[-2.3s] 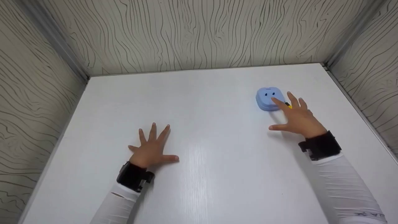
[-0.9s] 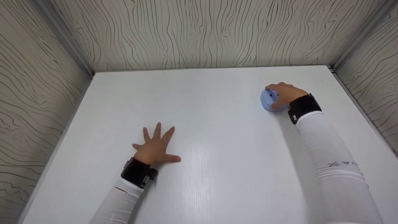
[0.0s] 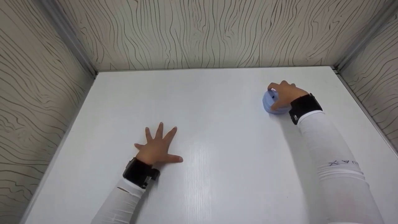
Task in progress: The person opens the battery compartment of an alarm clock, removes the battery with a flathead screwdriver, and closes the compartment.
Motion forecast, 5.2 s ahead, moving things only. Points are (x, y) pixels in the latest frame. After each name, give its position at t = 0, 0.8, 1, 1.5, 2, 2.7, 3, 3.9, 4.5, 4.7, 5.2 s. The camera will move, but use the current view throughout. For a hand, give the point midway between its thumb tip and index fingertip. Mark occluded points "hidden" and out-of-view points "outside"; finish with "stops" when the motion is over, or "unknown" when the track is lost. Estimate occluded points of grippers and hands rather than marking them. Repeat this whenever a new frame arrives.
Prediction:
light blue alarm clock: (275, 102) (264, 107) (259, 109) (244, 114) (230, 122) (217, 133) (215, 136) (214, 137) (216, 134) stops
right hand: (274, 105) (262, 110) (257, 112) (242, 118) (227, 126) (214, 137) (212, 141) (216, 139) (220, 136) stops

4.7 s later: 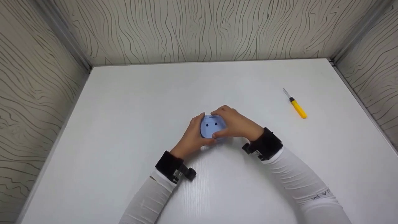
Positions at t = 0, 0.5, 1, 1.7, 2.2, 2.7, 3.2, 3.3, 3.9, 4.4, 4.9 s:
light blue battery cover: (211, 118) (211, 118) (211, 117) (211, 117) (211, 117) (211, 118) (212, 118) (212, 118) (212, 117) (216, 111) (230, 99)
right hand: (217, 131) (218, 132) (219, 132) (218, 132) (220, 131) (217, 124) (217, 121) (217, 121) (218, 120) (223, 113) (236, 101)

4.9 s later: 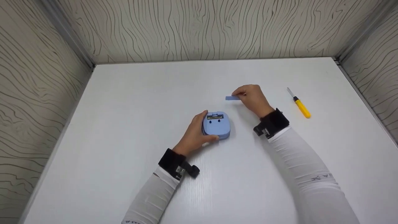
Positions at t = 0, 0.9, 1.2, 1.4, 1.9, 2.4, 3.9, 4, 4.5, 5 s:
light blue battery cover: (233, 98) (253, 86) (254, 87) (255, 85) (257, 85) stops
right hand: (239, 100) (261, 88) (262, 87) (262, 86) (264, 86) (265, 87) (271, 87) (273, 89) (288, 96) (301, 109)

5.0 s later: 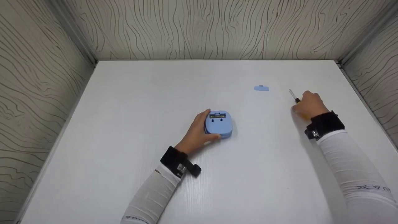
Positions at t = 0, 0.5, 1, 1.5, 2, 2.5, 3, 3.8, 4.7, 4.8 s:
yellow-handled screwdriver: (300, 102) (301, 104) (301, 104) (302, 102) (302, 94) (292, 95) (285, 95) (260, 99) (239, 101) (238, 101)
right hand: (303, 111) (307, 117) (308, 118) (307, 112) (309, 100) (297, 93) (288, 87) (278, 88) (253, 95) (252, 95)

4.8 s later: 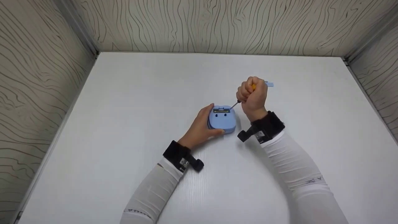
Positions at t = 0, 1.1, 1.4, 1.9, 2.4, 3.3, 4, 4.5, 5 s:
yellow-handled screwdriver: (243, 97) (236, 99) (234, 100) (236, 99) (238, 99) (241, 100) (247, 101) stops
right hand: (257, 91) (246, 93) (242, 96) (247, 93) (250, 93) (255, 93) (265, 95) stops

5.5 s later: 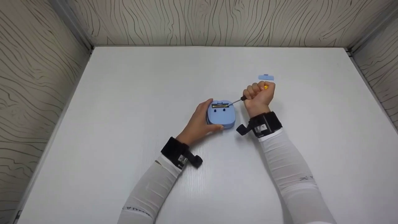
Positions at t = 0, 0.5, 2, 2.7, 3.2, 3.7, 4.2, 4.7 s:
yellow-handled screwdriver: (247, 96) (247, 96) (247, 96) (247, 96) (249, 95) (251, 94) (258, 83) (254, 66)
right hand: (266, 91) (267, 90) (267, 91) (267, 91) (269, 90) (271, 88) (279, 76) (270, 57)

